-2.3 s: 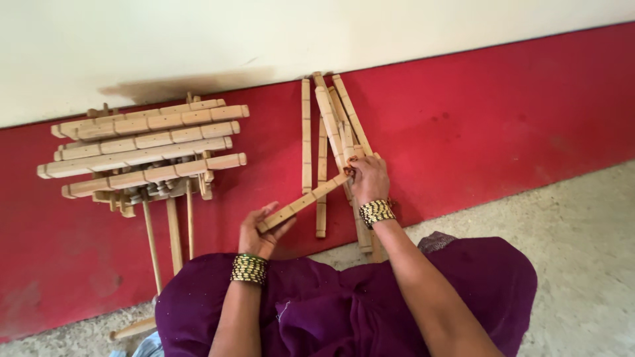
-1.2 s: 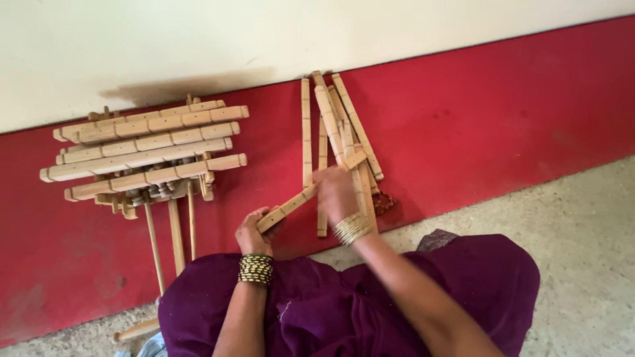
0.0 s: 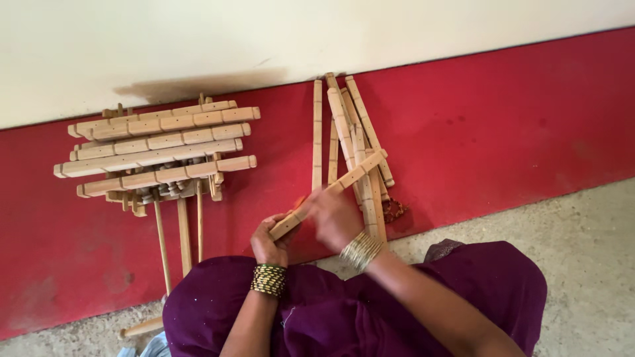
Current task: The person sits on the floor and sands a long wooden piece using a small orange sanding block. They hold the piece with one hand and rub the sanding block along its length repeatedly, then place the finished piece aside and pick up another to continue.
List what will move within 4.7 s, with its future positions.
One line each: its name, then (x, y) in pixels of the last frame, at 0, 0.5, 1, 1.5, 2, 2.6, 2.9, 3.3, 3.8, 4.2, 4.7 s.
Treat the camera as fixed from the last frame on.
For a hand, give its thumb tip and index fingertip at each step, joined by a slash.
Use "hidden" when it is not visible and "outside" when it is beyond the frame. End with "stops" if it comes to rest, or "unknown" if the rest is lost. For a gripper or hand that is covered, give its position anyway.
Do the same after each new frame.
grooved wooden bar with small holes: (329, 193) (319, 192) (324, 197) (318, 201) (330, 204) (326, 202) (328, 200) (328, 200) (331, 190) (327, 202) (337, 190)
small orange patterned sanding pad: (302, 202) (292, 204) (382, 154) (380, 171) (287, 214) (341, 186) (272, 220) (386, 168) (277, 214) (366, 172) (308, 201)
left hand: (269, 223)/(281, 218) (261, 224)/(275, 217) (260, 223)/(274, 217) (250, 211)/(273, 212) (262, 215)/(289, 212) (264, 221)/(280, 215) (262, 220)/(280, 217) (266, 215)/(288, 210) (262, 215)/(282, 213) (268, 215)/(291, 209) (267, 222)/(290, 212)
right hand: (315, 211)/(307, 211) (308, 215)/(297, 206) (379, 155)/(376, 151) (385, 171)/(378, 164) (288, 226)/(283, 223) (343, 193)/(336, 187) (276, 240)/(270, 227) (389, 173)/(382, 169) (290, 219)/(285, 216) (371, 173)/(366, 175) (315, 203)/(308, 201)

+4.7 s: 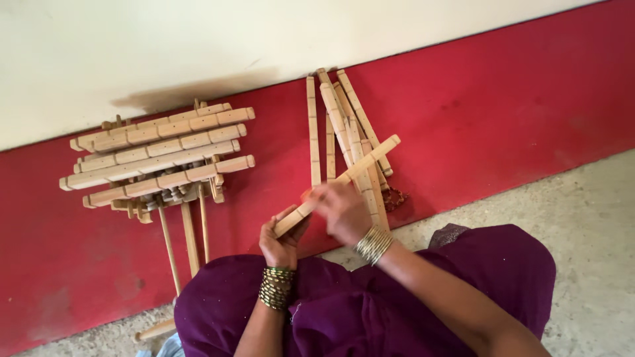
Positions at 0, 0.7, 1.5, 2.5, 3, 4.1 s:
grooved wooden bar with small holes: (337, 184) (332, 186) (329, 186) (321, 189) (339, 188) (325, 189)
small orange patterned sanding pad: (309, 196) (283, 223) (286, 209) (386, 156) (279, 213) (381, 156)
left hand: (270, 221)/(292, 210) (267, 222)/(288, 208) (263, 224)/(281, 210) (246, 213)/(272, 206) (264, 215)/(289, 206) (256, 213)/(283, 203)
right hand: (316, 199)/(308, 197) (295, 223)/(289, 223) (297, 213)/(292, 215) (391, 151)/(384, 150) (291, 222)/(283, 216) (380, 156)/(378, 156)

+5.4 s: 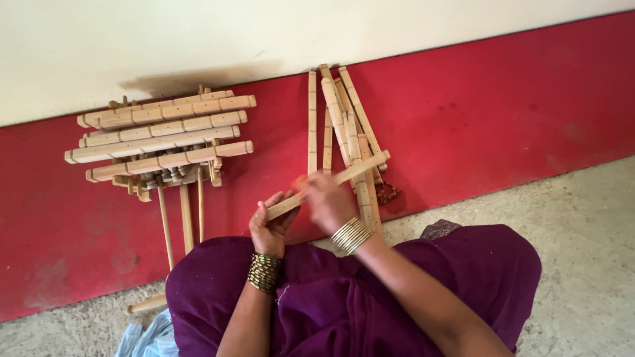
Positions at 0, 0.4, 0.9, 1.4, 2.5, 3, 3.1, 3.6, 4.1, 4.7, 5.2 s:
grooved wooden bar with small holes: (327, 184) (328, 189) (317, 196) (323, 189) (326, 181) (325, 184) (325, 185) (320, 184) (323, 188) (318, 188) (323, 185)
small orange patterned sanding pad: (302, 182) (391, 155) (377, 160) (281, 206) (369, 155) (281, 203) (313, 176) (334, 161) (325, 173) (360, 156) (283, 200)
left hand: (256, 204)/(280, 196) (261, 199)/(283, 192) (253, 207)/(275, 207) (264, 207)/(280, 207) (261, 207)/(279, 203) (264, 207)/(278, 203) (263, 210)/(279, 206) (262, 207)/(281, 204) (263, 209)/(282, 206) (284, 212)/(289, 204) (279, 212)/(286, 206)
right hand: (313, 192)/(301, 183) (389, 154)/(388, 149) (376, 158)/(375, 154) (293, 213)/(286, 209) (364, 154)/(362, 154) (293, 208)/(286, 202) (322, 185)/(314, 177) (338, 177)/(333, 168) (334, 176)/(326, 174) (364, 161)/(364, 146) (296, 208)/(290, 203)

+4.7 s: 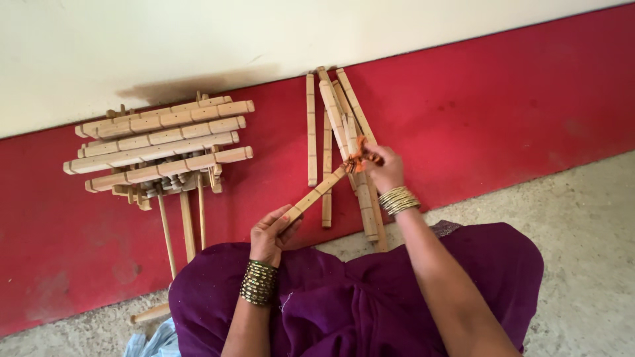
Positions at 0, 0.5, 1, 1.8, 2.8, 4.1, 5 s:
grooved wooden bar with small holes: (319, 191) (323, 188) (323, 195) (324, 193) (328, 192) (326, 183) (330, 178)
small orange patterned sanding pad: (360, 158) (284, 205) (368, 153) (357, 159) (377, 152) (392, 137) (275, 205)
left hand: (285, 217)/(290, 208) (280, 216)/(287, 210) (273, 213)/(284, 209) (273, 213)/(288, 210) (273, 212)/(289, 208) (255, 208)/(275, 209) (256, 211)/(281, 201)
right hand: (364, 163)/(364, 148) (298, 213)/(291, 207) (362, 156)/(364, 152) (355, 158)/(356, 158) (376, 151)/(377, 148) (400, 133)/(395, 131) (280, 218)/(276, 208)

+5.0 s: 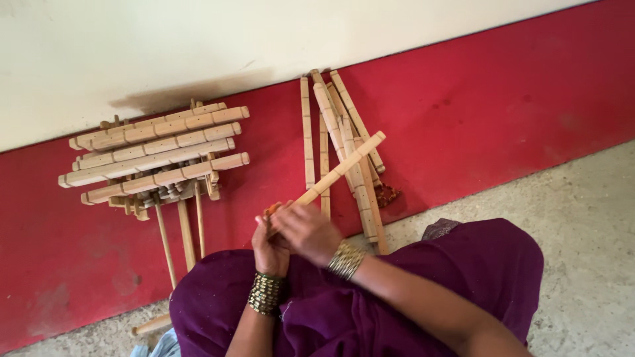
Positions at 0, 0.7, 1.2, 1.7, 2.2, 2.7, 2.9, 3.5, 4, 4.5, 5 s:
grooved wooden bar with small holes: (327, 180) (327, 186) (317, 193) (324, 179) (324, 189) (323, 188) (320, 190) (326, 177) (315, 189) (249, 158) (169, 156)
small orange patterned sanding pad: (274, 210) (282, 203) (362, 148) (266, 218) (377, 144) (383, 145) (376, 155) (306, 184) (382, 146) (336, 140) (258, 137)
left hand: (255, 216)/(279, 205) (261, 217)/(280, 205) (255, 217)/(279, 208) (253, 219)/(276, 207) (258, 217)/(282, 211) (258, 213)/(272, 210) (254, 212)/(272, 207) (258, 217)/(277, 206) (248, 211)/(268, 201) (238, 214)/(266, 201) (250, 211)/(275, 198)
right hand: (279, 223)/(275, 213) (289, 216)/(282, 212) (360, 148)/(356, 143) (273, 234)/(269, 230) (378, 142)/(378, 139) (380, 144)/(390, 130) (371, 151)/(377, 142) (316, 186)/(308, 189) (382, 149)/(384, 143) (333, 141)/(335, 133) (254, 135)/(257, 127)

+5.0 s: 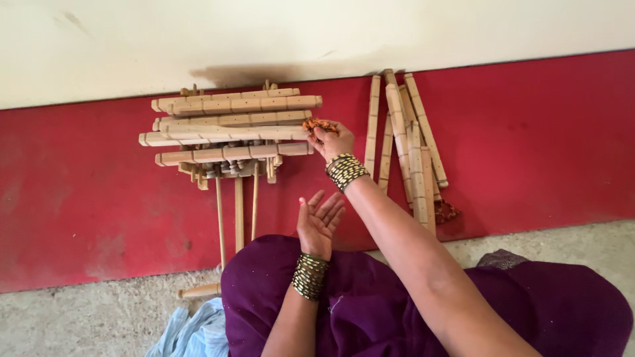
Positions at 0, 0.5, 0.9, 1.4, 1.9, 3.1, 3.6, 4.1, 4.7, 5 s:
small orange patterned sanding pad: (319, 127) (313, 133) (395, 141) (442, 159) (404, 188) (417, 149) (340, 219) (397, 166) (452, 146) (351, 207)
grooved wooden bar: (418, 177) (418, 177) (418, 177) (415, 182) (392, 184) (405, 197) (381, 186) (394, 195) (406, 205) (386, 189)
left hand: (299, 200)/(323, 191) (302, 200)/(324, 192) (317, 199)/(327, 193) (423, 233)/(397, 188) (357, 217)/(361, 213) (342, 216)/(365, 218) (327, 212)/(346, 219) (341, 218)/(358, 217) (341, 215)/(367, 222) (326, 206)/(355, 212)
right hand: (316, 124)/(319, 118) (312, 127)/(313, 123) (401, 140)/(398, 139) (458, 162)/(462, 160) (413, 184)/(406, 180) (420, 153)/(418, 145) (348, 215)/(345, 214) (397, 169)/(398, 166) (450, 145)/(448, 143) (358, 207)/(350, 205)

